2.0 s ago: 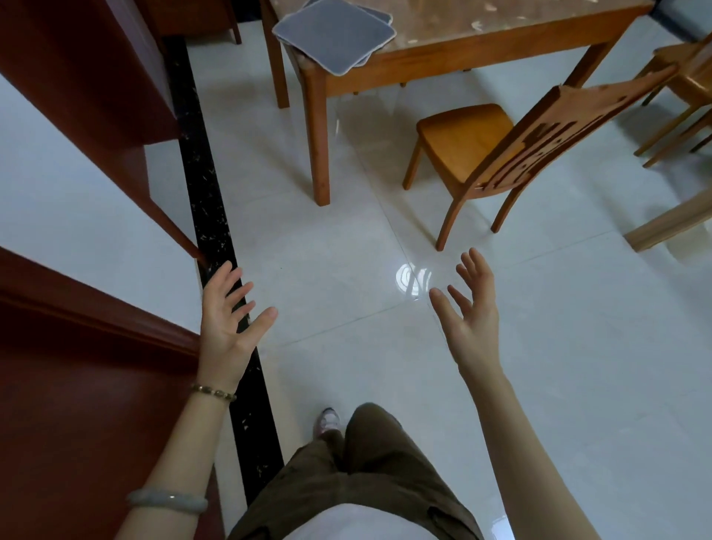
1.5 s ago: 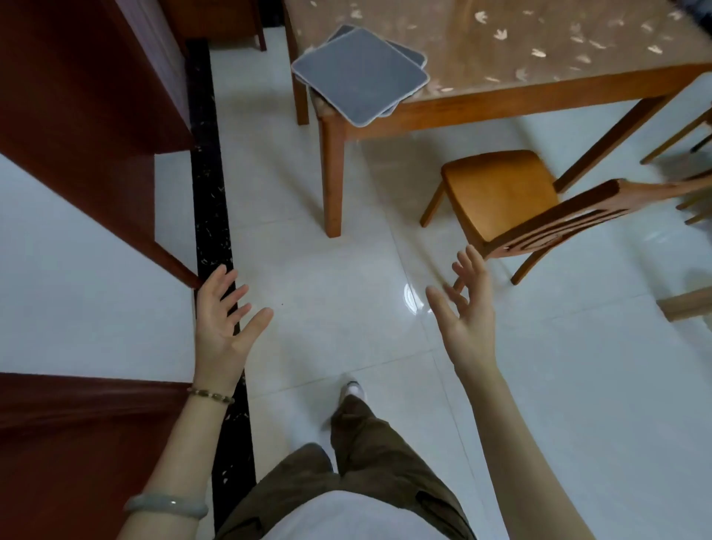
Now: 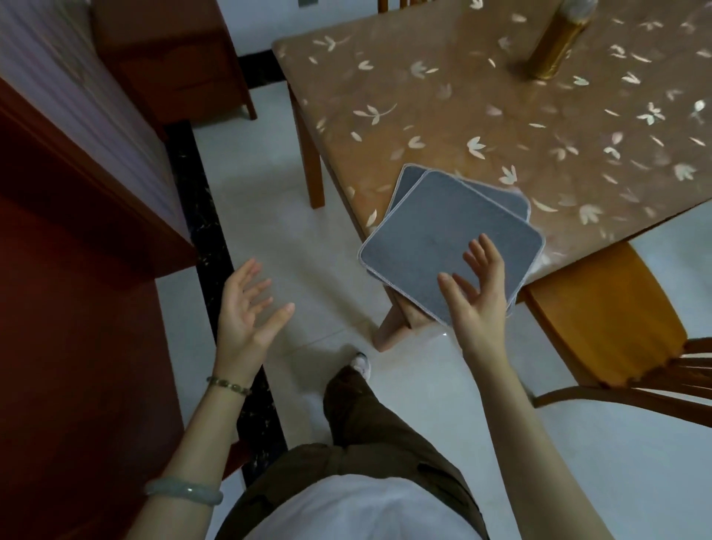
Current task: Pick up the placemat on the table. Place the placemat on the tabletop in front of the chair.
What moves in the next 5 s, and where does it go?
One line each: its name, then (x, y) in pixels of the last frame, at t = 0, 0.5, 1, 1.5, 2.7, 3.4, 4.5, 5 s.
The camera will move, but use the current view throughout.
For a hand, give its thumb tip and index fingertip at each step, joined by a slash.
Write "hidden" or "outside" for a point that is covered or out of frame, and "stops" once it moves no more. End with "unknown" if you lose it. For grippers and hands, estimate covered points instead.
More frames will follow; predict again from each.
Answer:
gray patterned square placemat: (451, 247) (451, 247) (451, 247) (450, 249) (471, 211) (588, 234) outside (675, 162)
left hand: (293, 303)/(259, 256) (385, 212)/(369, 174) (413, 227)/(404, 194) (417, 236)/(400, 204) (404, 172)/(415, 169) (500, 185)/(521, 177) (619, 187)/(634, 175) (595, 148)/(602, 138)
right hand: (441, 267)/(479, 234) (493, 224)/(535, 202) (501, 261)/(536, 256) (502, 288)/(508, 296) (546, 268)/(550, 266) (698, 307)/(703, 307) outside outside

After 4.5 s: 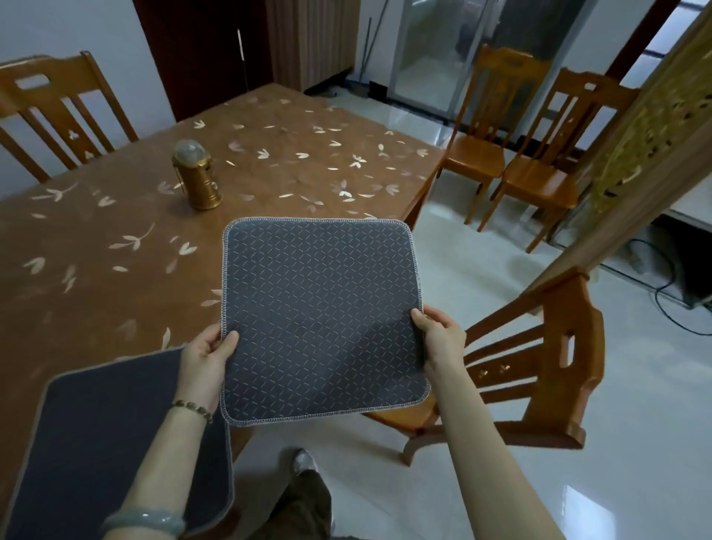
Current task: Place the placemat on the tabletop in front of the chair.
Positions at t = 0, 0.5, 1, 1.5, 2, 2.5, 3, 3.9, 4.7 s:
gray patterned square placemat: (324, 317) (295, 270) (288, 235) (301, 249) (304, 259) (307, 263) (305, 258) stops
left hand: (236, 333)/(240, 318) (222, 290)/(222, 280) (240, 268)/(242, 258) (281, 283)/(275, 279) (282, 294)/(274, 294) (288, 299)/(279, 302) (284, 273)/(251, 266) (272, 244)/(250, 238) (333, 285)/(313, 280)
right hand: (413, 313)/(415, 309) (369, 256)/(369, 251) (341, 206)/(342, 204) (332, 215)/(329, 214) (335, 224)/(333, 224) (335, 226)/(335, 224) (318, 223)/(313, 208) (268, 238)/(259, 226) (342, 247)/(339, 232)

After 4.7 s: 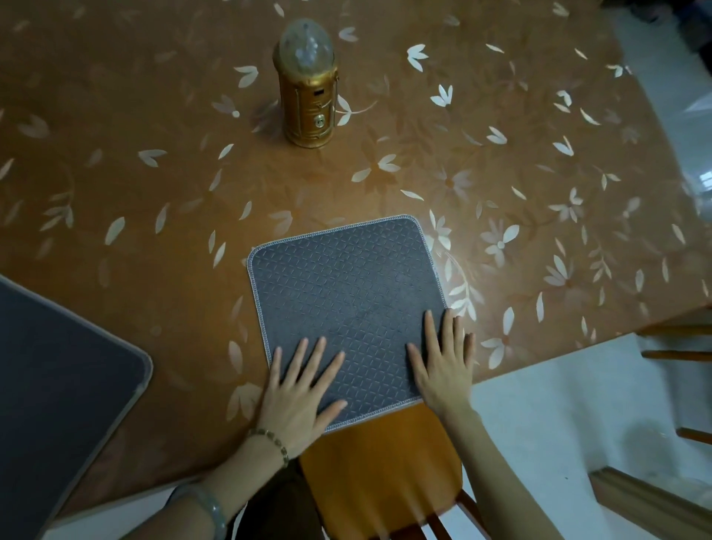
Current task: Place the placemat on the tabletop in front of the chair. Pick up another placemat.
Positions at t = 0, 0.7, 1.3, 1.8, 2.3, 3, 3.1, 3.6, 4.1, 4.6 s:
gray square placemat: (53, 395) (53, 395) (9, 406) (56, 395) (73, 385) outside outside outside outside outside
left hand: (345, 400)/(336, 356) (338, 418)/(337, 372) (66, 411)/(57, 355) outside outside outside outside outside outside outside
right hand: (412, 342)/(431, 311) (346, 393)/(361, 361) (175, 414)/(202, 373) outside/(47, 446) (35, 479)/(88, 433) outside outside outside outside outside

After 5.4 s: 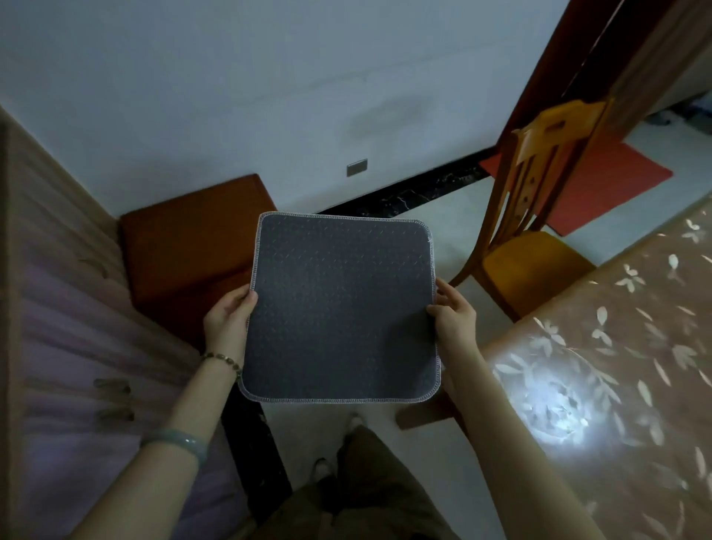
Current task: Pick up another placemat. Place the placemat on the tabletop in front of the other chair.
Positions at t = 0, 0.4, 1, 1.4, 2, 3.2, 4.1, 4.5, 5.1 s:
gray square placemat: (342, 307) (390, 216) (476, 163) (531, 138) (628, 196) outside (695, 288) stops
left hand: (255, 293)/(254, 285) (325, 193)/(326, 183) (428, 131)/(430, 125) (498, 100)/(503, 95) (613, 152)/(621, 148) outside outside outside outside
right hand: (434, 312)/(435, 282) (464, 232)/(472, 211) (539, 194)/(555, 180) (578, 181)/(605, 167) (656, 256)/(699, 258) (694, 314)/outside (665, 315)/(685, 333) (662, 319)/(680, 339) (711, 299)/outside

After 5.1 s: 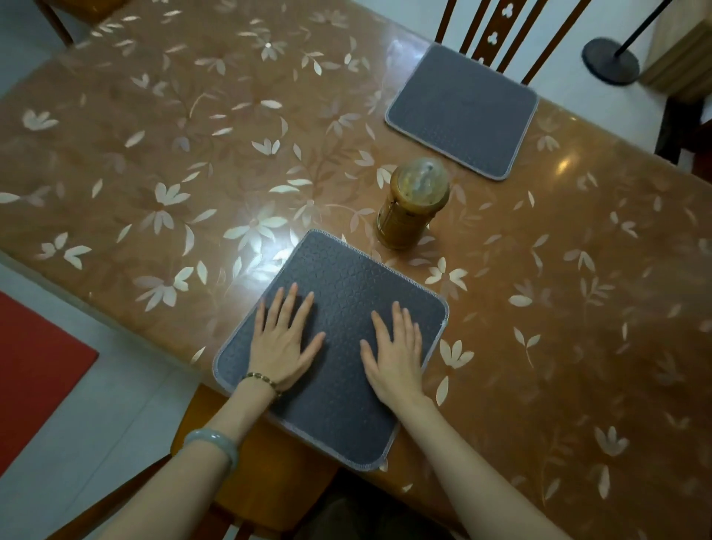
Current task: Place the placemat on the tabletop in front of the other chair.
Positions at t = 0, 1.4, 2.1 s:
left hand: (324, 332)/(308, 293) (286, 353)/(244, 329) (368, 428)/(339, 388)
right hand: (364, 339)/(375, 310) (407, 319)/(417, 287) (367, 400)/(370, 360)

